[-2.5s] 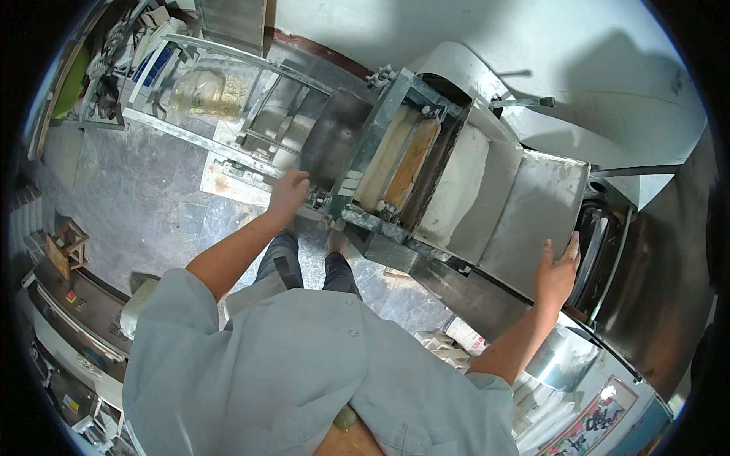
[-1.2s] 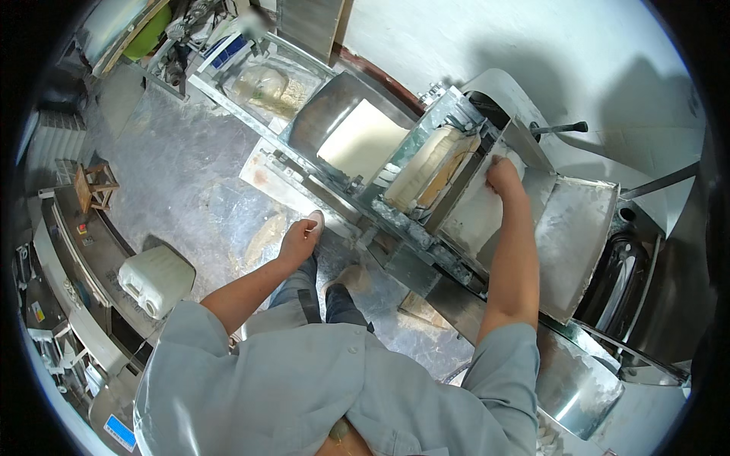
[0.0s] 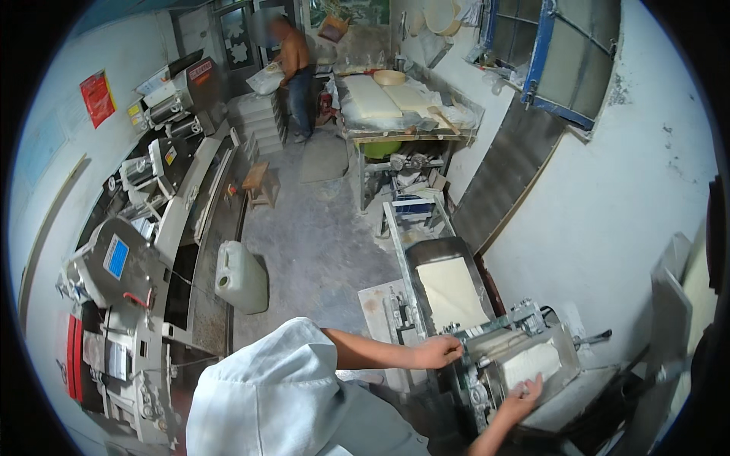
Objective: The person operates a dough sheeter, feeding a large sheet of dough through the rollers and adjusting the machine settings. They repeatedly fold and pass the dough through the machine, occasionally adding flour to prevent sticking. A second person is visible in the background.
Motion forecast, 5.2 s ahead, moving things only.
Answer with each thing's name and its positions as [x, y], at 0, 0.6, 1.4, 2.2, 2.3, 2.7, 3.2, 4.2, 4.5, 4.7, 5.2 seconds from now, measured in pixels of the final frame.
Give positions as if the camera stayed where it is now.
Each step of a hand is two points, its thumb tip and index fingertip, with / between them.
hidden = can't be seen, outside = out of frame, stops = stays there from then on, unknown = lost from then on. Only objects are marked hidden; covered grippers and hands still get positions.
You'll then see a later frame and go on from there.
left hand: [460, 358]/[459, 353] outside outside unknown
right hand: [520, 389]/[536, 380] outside unknown

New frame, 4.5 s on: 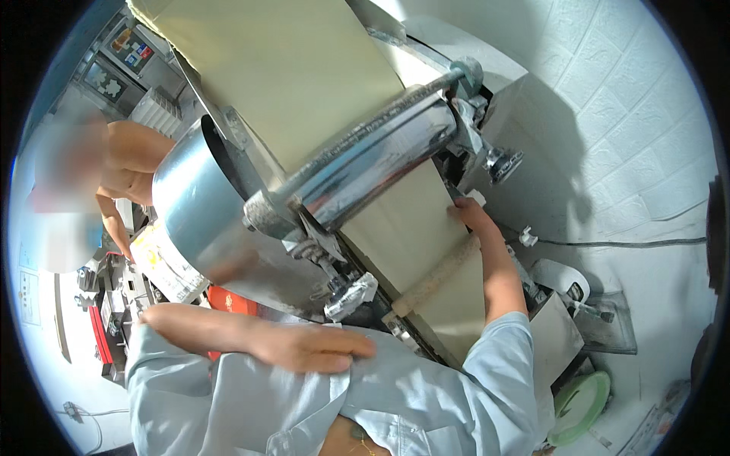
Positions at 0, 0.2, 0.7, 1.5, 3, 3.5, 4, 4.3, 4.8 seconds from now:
long dough sheet: [405, 230] [405, 227] [404, 219] [403, 220] [395, 213] [396, 216] [441, 235] stops
left hand: [347, 367]/[371, 353] [392, 285]/[379, 276] [373, 243]/[374, 249] [371, 256]/[370, 259] [369, 239]/[368, 239] [368, 244]/[369, 247] [499, 204]/[512, 185] [533, 161]/[523, 126] [525, 148]/[510, 141]
right hand: [446, 209]/[447, 207] [439, 193]/[439, 194] [444, 194]/[445, 197] [449, 199]/[450, 199] [436, 191]/[438, 189] [445, 195]/[448, 195] [478, 163]/[525, 150] [474, 155]/[508, 137] [471, 148]/[506, 138]

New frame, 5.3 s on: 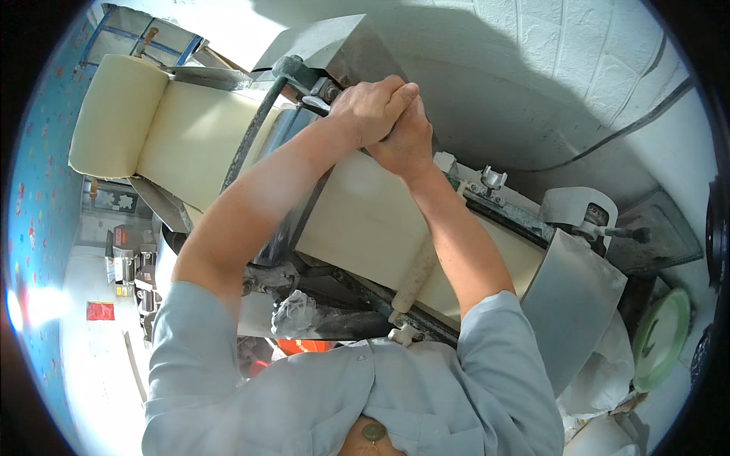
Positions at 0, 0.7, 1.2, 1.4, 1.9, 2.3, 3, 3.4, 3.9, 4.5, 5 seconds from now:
long dough sheet: [360, 222] [360, 222] [363, 222] [367, 219] [368, 216] [370, 216] [363, 221] [371, 215] [438, 292] stops
left hand: [413, 89]/[398, 95] [420, 85]/[403, 79] [372, 298]/[375, 290] [354, 259]/[355, 260] [360, 261]/[364, 265] [353, 260]/[357, 262] [348, 246]/[350, 250] [357, 251]/[361, 255] [379, 340]/[388, 327] [371, 338]/[383, 328] [379, 353]/[388, 350]
right hand: [360, 126]/[384, 93] [358, 128]/[396, 83] [401, 169]/[404, 165] [400, 163]/[404, 160] [411, 176]/[415, 172] [409, 173]/[412, 171] [407, 198]/[409, 188] [459, 355]/[462, 337] [474, 376]/[478, 372] [608, 433]/[612, 422] [578, 378]/[578, 367]

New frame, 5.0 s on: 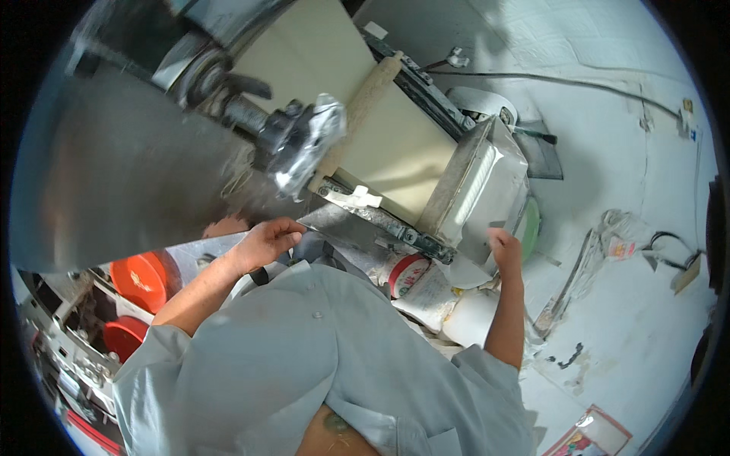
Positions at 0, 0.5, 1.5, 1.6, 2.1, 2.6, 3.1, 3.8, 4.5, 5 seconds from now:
metal flour scoop: [509, 232] [509, 232] [509, 232] [509, 232] [509, 232] [509, 232] [509, 232] [498, 227] [494, 251] [511, 240]
left hand: [299, 237]/[303, 232] [269, 246]/[272, 242] [260, 258]/[262, 255] [269, 262]/[271, 259] [284, 271]/[285, 270] [280, 249]/[278, 244] [466, 245]/[479, 231] [451, 231]/[433, 212] [451, 239]/[431, 208] [456, 239]/[439, 211]
right hand: [494, 238]/[489, 230] [490, 212]/[484, 212] [501, 198]/[500, 189] [498, 195]/[498, 188] [496, 213]/[501, 216] [495, 251]/[491, 258] [486, 275]/[483, 276] [484, 229]/[480, 228] [489, 260]/[488, 261] [502, 256]/[499, 255]

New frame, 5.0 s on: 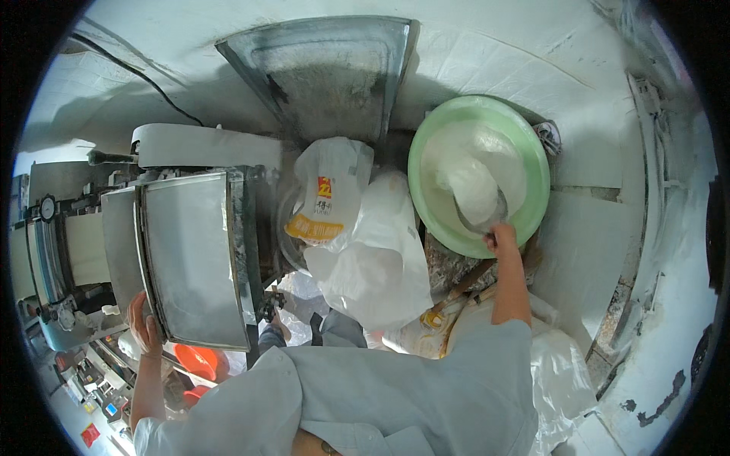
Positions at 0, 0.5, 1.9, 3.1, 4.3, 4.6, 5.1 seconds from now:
metal flour scoop: [477, 197] [495, 193] [125, 371] [78, 313] [68, 273] stops
left hand: [149, 317]/[142, 295] [155, 315]/[151, 299] [164, 386]/[165, 382] [90, 325]/[92, 317] [103, 267]/[102, 262] [114, 236]/[111, 227] [122, 244]/[120, 232]
right hand: [494, 227]/[489, 228] [507, 226]/[503, 223] [137, 360]/[139, 354] [91, 320]/[92, 311] [83, 290]/[86, 283] [81, 302]/[85, 295] [77, 302]/[81, 298]

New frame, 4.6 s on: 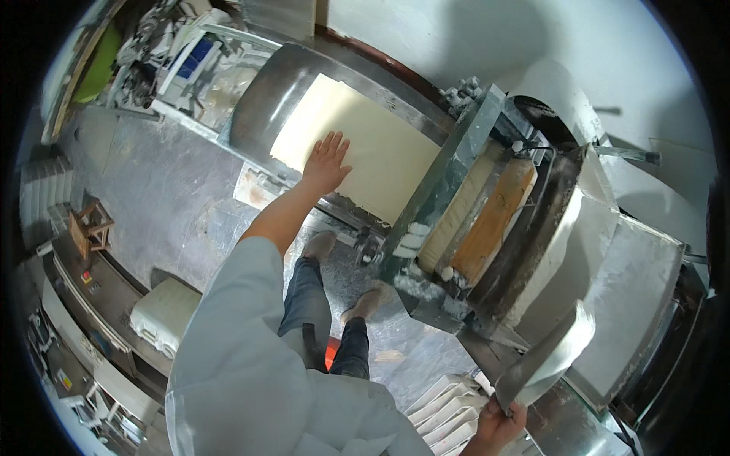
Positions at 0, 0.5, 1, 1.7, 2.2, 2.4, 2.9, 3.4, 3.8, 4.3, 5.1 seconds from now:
metal flour scoop: [550, 356] [558, 370] [534, 379] [481, 454] outside [535, 446] [593, 401] [612, 347] [624, 334] [617, 331] [604, 318]
left hand: [348, 167]/[346, 141] [377, 205]/[391, 182] [329, 209]/[338, 194] [517, 426]/[540, 416] outside outside outside outside unknown
right hand: [516, 404]/[521, 384] [513, 410]/[513, 395] [492, 422]/[497, 399] outside outside outside/[514, 453] [582, 417]/[581, 415] [619, 366]/[624, 350] [633, 345]/[634, 334] [618, 345]/[620, 331] [598, 324]/[597, 321]

